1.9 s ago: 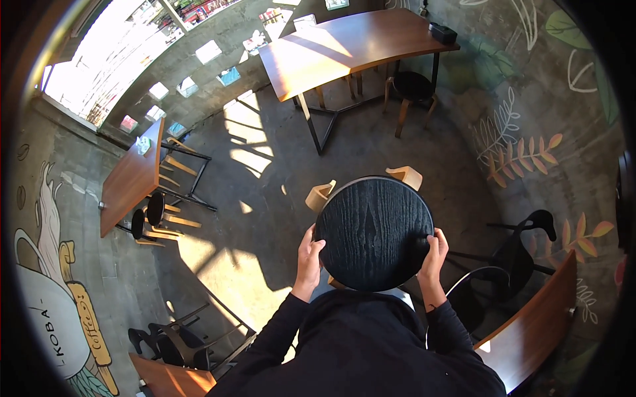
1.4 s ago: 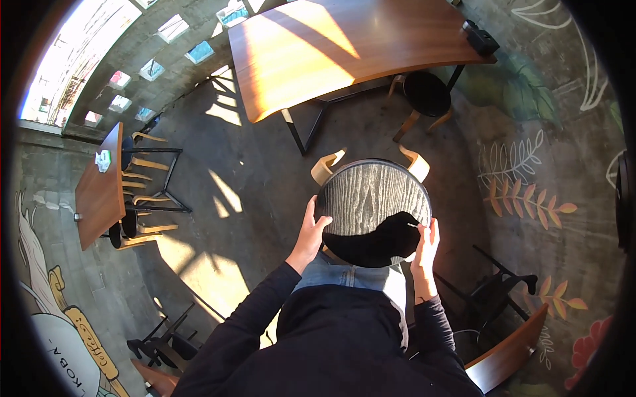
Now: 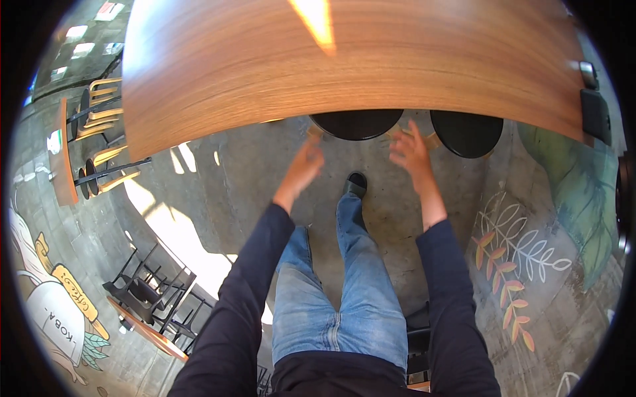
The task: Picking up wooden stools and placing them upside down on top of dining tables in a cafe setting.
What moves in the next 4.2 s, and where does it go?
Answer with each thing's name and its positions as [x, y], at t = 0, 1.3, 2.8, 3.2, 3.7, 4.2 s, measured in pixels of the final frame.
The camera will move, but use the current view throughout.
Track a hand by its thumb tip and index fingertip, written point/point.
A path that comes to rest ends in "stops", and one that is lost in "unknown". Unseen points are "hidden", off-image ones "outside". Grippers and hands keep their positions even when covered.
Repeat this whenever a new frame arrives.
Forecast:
left hand: [322, 158]/[320, 142] [182, 365]/[183, 367] outside outside outside outside
right hand: [400, 143]/[410, 125] [140, 335]/[146, 330] [208, 394]/[213, 394] outside outside outside

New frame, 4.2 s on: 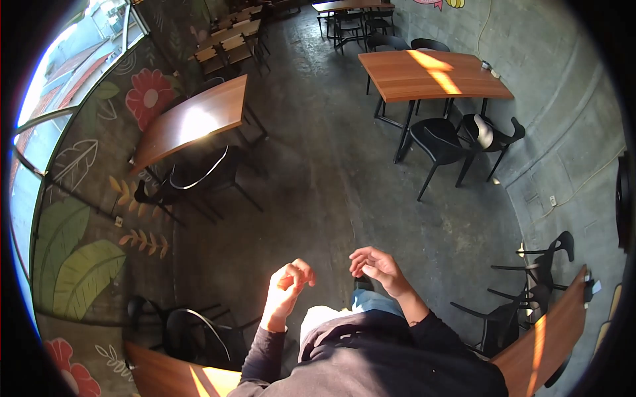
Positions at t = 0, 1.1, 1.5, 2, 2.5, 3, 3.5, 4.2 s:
small round metal ashtray: [486, 66] [486, 66] [486, 66] [486, 66] [486, 66] [486, 66] [481, 67] [454, 64]
left hand: [304, 285]/[298, 287] [358, 64]/[359, 68] [373, 57]/[374, 53] [410, 66]/[412, 66] [426, 74]/[433, 71] stops
right hand: [366, 267]/[353, 257] [395, 93]/[393, 93] [397, 67]/[397, 68] [413, 74]/[415, 74] [464, 77]/[472, 78] [475, 73]/[485, 70] [482, 74]/[486, 75] [453, 76]/[456, 74]

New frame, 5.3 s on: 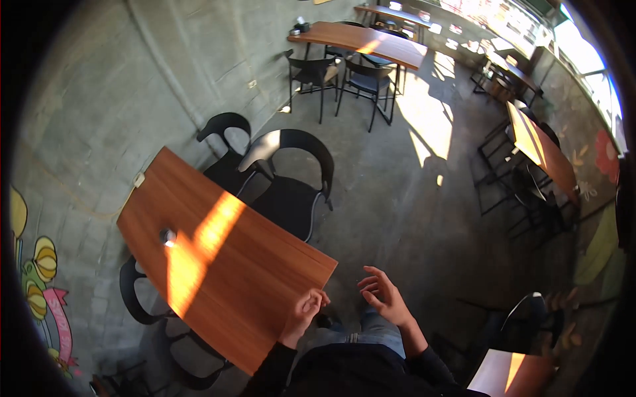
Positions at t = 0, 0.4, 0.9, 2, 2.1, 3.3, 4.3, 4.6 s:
left hand: [319, 305]/[317, 304] [442, 246]/[438, 244] [458, 204]/[454, 199] [476, 92]/[475, 92] [475, 90]/[473, 90] [484, 57]/[484, 59] [479, 42]/[478, 40] [474, 38]/[473, 35]
right hand: [364, 295]/[366, 268] [466, 276]/[469, 258] [472, 226]/[470, 213] [502, 109]/[501, 106] [502, 107]/[500, 104] [507, 78]/[506, 78] [494, 57]/[493, 57] [490, 49]/[489, 48]

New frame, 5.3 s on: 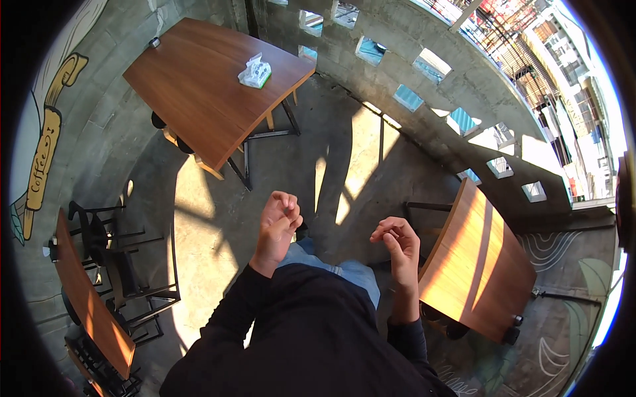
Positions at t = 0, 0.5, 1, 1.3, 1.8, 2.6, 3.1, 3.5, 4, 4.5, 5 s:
black round stool with wooden legs: hidden [273, 56] [273, 56] [273, 56] [266, 65] [292, 60] [301, 60] [320, 41] [302, 13] [286, 13] [253, 6]
white and green tissue pack: [254, 72] [254, 72] [254, 72] [254, 72] [254, 72] [254, 72] [254, 72] [254, 72] [254, 72] [221, 78] [184, 69]
left hand: [291, 224]/[284, 205] [363, 101]/[359, 98] [344, 58]/[339, 60] [327, 45]/[323, 45] [271, 83]/[260, 85] [279, 83]/[282, 87] [273, 66]/[278, 78] [313, 58]/[310, 65] [282, 62]/[271, 71] [230, 86]/[210, 94] [193, 72]/[172, 79]
right hand: [387, 234]/[383, 225] [419, 101]/[408, 99] [365, 27]/[358, 31] [335, 33]/[331, 35] [283, 65]/[284, 66] [306, 54]/[306, 56] [299, 46]/[301, 53] [331, 36]/[333, 40] outside outside outside

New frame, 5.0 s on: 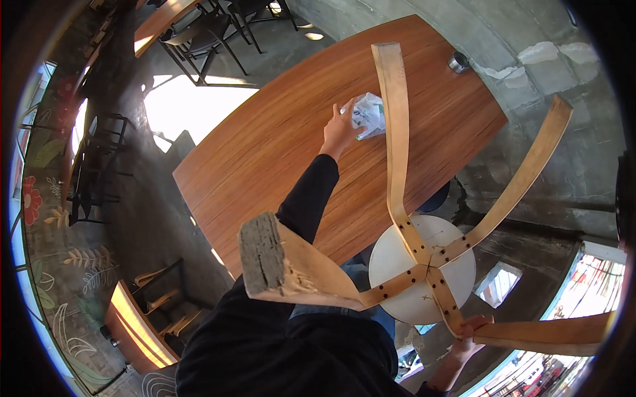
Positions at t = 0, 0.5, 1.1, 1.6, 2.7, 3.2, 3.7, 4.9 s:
black round stool with wooden legs: [422, 269] [371, 229] [296, 240] [308, 231] stops
black round stool with wooden legs: [433, 198] [433, 198] hidden hidden [430, 186] [435, 197] [446, 233] [498, 256]
white and green tissue pack: [367, 116] [371, 101] stops
left hand: [363, 131]/[354, 97] [282, 256]/[321, 274] [244, 294]/[278, 301] [256, 303]/[279, 296] [401, 196]/[391, 191] [399, 208]/[389, 200] [409, 204]/[412, 211] [470, 256]/[463, 255]
right hand: [467, 323]/[474, 322] [447, 255]/[457, 252] [372, 234]/[379, 236] [368, 235]/[372, 226] [443, 180]/[445, 176] [453, 200]/[447, 198] [463, 224]/[448, 231] [485, 284]/[488, 285]

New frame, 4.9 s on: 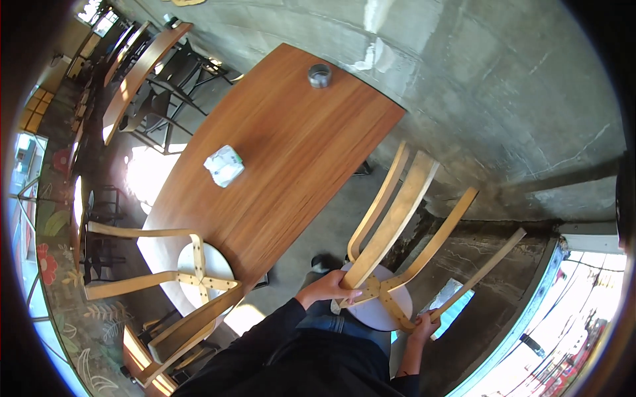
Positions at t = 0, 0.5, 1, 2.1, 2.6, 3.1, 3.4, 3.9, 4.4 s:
black round stool with wooden legs: [377, 296] [287, 268] [288, 162] [297, 117] [299, 119] [310, 142] [294, 152] stops
left hand: [360, 293]/[358, 290] [279, 265]/[317, 259] [263, 234]/[303, 225] [288, 201]/[315, 204] [284, 199]/[310, 200] [281, 207]/[292, 200] [281, 287]/[290, 283] outside/[262, 394] outside
right hand: [424, 312]/[427, 312] [444, 265]/[447, 265] [395, 155]/[402, 150] [378, 134]/[383, 130] [371, 129]/[374, 126] [380, 137]/[381, 125] [345, 221]/[344, 216] [260, 365]/[255, 366] [213, 396]/outside

